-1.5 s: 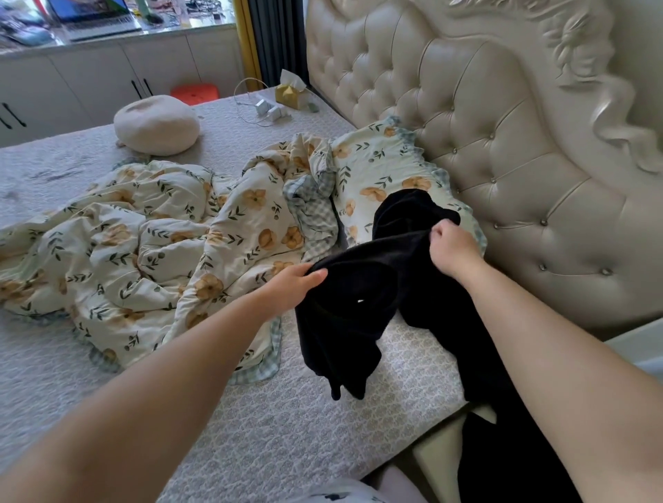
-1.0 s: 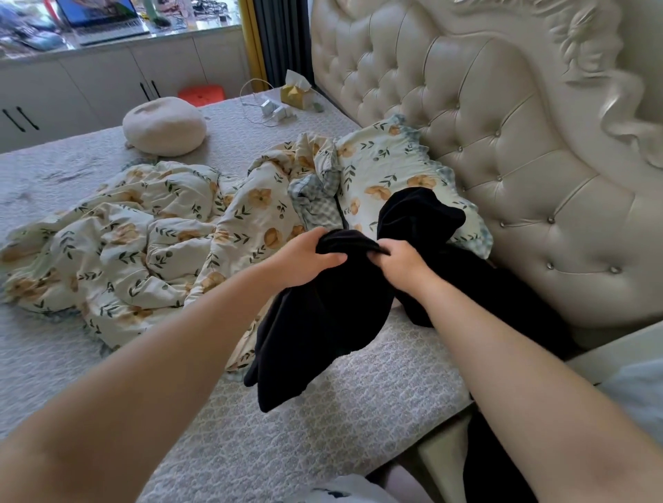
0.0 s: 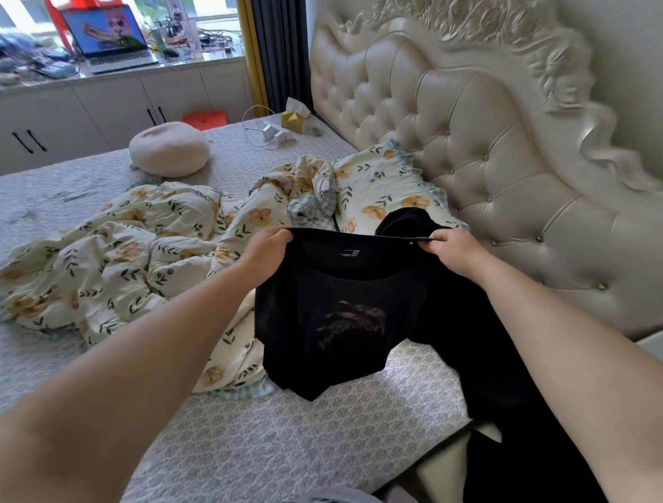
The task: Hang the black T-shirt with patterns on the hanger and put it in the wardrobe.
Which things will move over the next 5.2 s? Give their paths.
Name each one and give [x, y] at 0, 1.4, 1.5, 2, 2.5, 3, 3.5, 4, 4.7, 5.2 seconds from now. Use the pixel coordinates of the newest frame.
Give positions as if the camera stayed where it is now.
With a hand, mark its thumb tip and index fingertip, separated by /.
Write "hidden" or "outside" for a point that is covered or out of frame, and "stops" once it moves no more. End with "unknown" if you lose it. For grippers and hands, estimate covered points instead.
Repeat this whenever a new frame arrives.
black T-shirt with pink print: [340, 311] [368, 310] [383, 308] [491, 344] [530, 423] outside hidden hidden hidden hidden
left hand: [287, 234]/[301, 239] [298, 150]/[308, 179] [310, 138]/[320, 167] [394, 127]/[380, 152] [450, 137]/[457, 176] outside/[620, 395] unknown
right hand: [417, 242]/[423, 254] [515, 192]/[505, 208] [559, 168]/[539, 187] outside outside unknown

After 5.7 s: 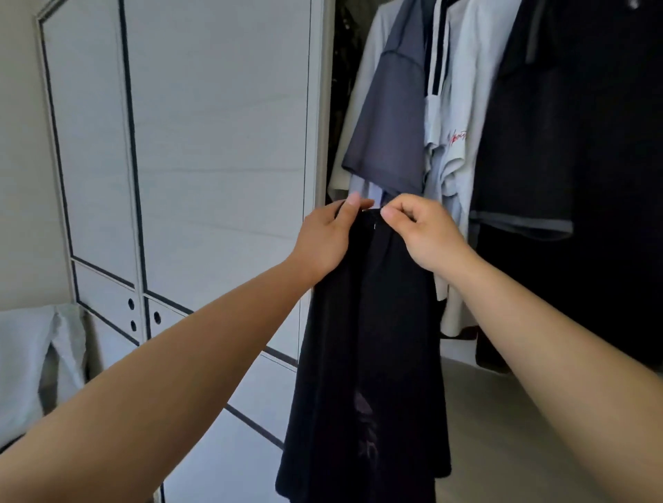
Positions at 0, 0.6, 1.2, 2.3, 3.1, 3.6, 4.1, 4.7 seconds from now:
black T-shirt with pink print: [370, 368] [461, 320] [485, 244] [615, 186] [558, 148] [555, 145] [569, 156] [592, 263]
left hand: [355, 191]/[377, 203] [465, 168]/[467, 193] [508, 93]/[508, 110] outside/[643, 9] outside/[576, 10] [593, 11]/[572, 23] [614, 16]/[595, 31] [641, 137]/[626, 152]
right hand: [381, 206]/[383, 223] [478, 171]/[475, 187] [524, 117]/[515, 122] outside outside outside outside outside

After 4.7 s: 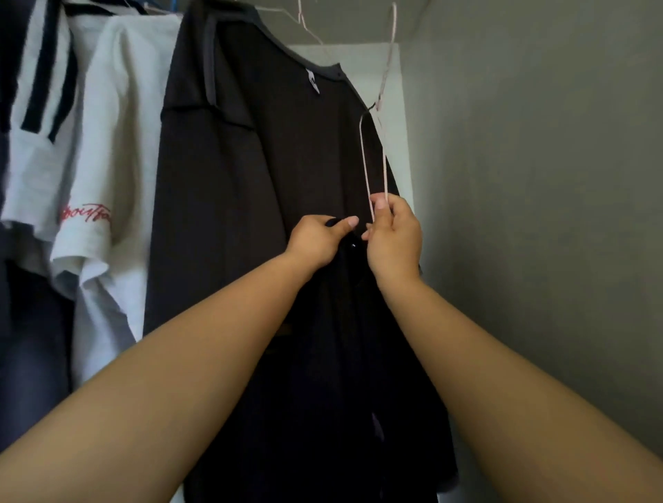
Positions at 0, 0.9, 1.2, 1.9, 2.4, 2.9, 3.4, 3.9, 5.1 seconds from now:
black T-shirt with pink print: [352, 379] outside outside outside outside outside outside outside hidden
pink wire hanger: [376, 156] [398, 294] [383, 325] outside outside outside outside outside outside
left hand: [356, 217]/[351, 234] [358, 379]/[359, 389] [333, 415]/[341, 430] [157, 472]/[200, 494] outside outside outside outside outside
right hand: [383, 196]/[370, 193] [438, 280]/[419, 287] [429, 318]/[414, 321] [253, 458]/[233, 501] outside [96, 481]/outside [157, 466]/outside [156, 460]/outside outside

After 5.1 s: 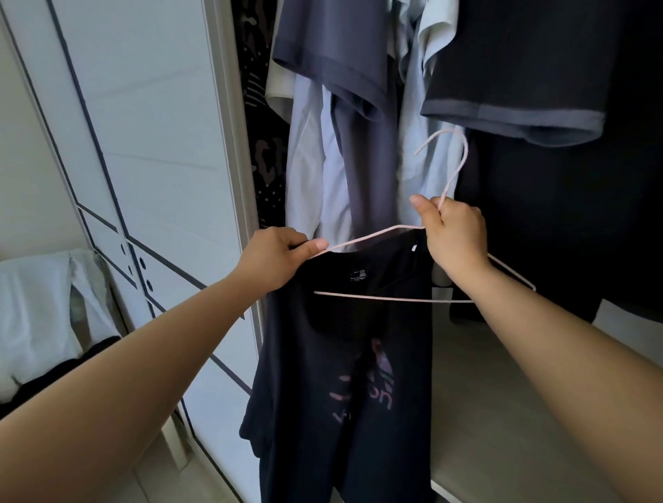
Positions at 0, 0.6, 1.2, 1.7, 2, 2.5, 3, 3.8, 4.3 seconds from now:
black T-shirt with pink print: [347, 379] [341, 393] [326, 389] [306, 384] [298, 388] [289, 391] [308, 394] [311, 392] [322, 387]
pink wire hanger: [414, 259] [393, 279] [370, 249] [362, 230] [353, 226] [334, 241] [314, 299] [311, 289] [326, 275]
left hand: [322, 237]/[288, 261] [364, 252]/[350, 267] [334, 229]/[321, 251] [314, 222]/[320, 239] [300, 221]/[309, 237] [281, 237]/[283, 254] [267, 291]/[258, 308] [262, 278]/[257, 281] [287, 267]/[279, 273]
right hand: [413, 191]/[432, 227] [377, 211]/[401, 246] [379, 295]/[394, 304] [359, 320]/[361, 326] [348, 329]/[350, 333] [359, 318]/[357, 319] [394, 302]/[392, 303] [414, 297]/[413, 296] [430, 270]/[431, 274]

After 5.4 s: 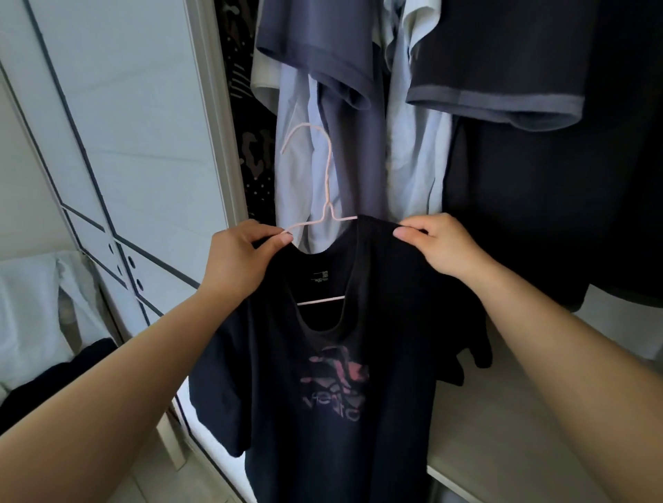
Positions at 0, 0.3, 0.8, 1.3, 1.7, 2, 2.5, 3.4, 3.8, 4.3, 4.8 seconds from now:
black T-shirt with pink print: [337, 368] [332, 366] [346, 373] [352, 354] [346, 345] [354, 346] [370, 341] outside outside outside outside
pink wire hanger: [326, 244] [299, 236] [346, 233] [367, 218] [372, 218] [372, 207] [382, 181] hidden hidden hidden hidden
left hand: [289, 233]/[292, 231] [251, 221]/[261, 229] [295, 222]/[302, 225] [271, 195]/[278, 211] [240, 192]/[249, 209] [271, 188]/[272, 189] [292, 167]/[301, 171] [623, 151]/[621, 80] unknown
right hand: [392, 231]/[387, 239] [438, 234]/[432, 240] [370, 204]/[362, 217] [399, 190]/[389, 198] [392, 189]/[376, 206] [395, 173]/[388, 195] [424, 176]/[420, 184] unknown

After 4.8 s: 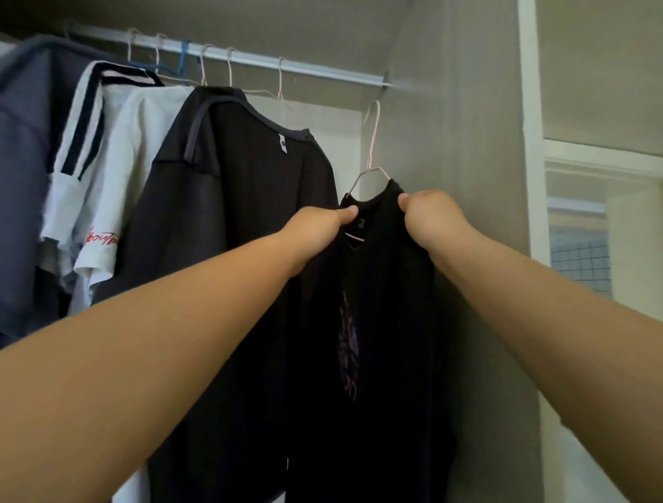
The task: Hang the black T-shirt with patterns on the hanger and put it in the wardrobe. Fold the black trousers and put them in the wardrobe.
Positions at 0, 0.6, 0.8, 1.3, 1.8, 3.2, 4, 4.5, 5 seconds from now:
black T-shirt with pink print: [373, 347] [349, 296] [341, 279] [326, 243] [336, 228] [363, 287] hidden hidden hidden
pink wire hanger: [369, 187] [349, 148] [349, 134] [339, 128] [341, 131] [369, 114] hidden hidden hidden
left hand: [359, 208]/[346, 219] [371, 247]/[351, 225] [347, 227]/[339, 205] [329, 195]/[333, 161] [333, 188]/[341, 162] [320, 357]/[302, 314] outside unknown
right hand: [412, 196]/[408, 208] [369, 156]/[367, 168] [376, 144]/[374, 156] [372, 134]/[375, 141] [372, 127]/[376, 132] [350, 344]/[377, 317] outside unknown

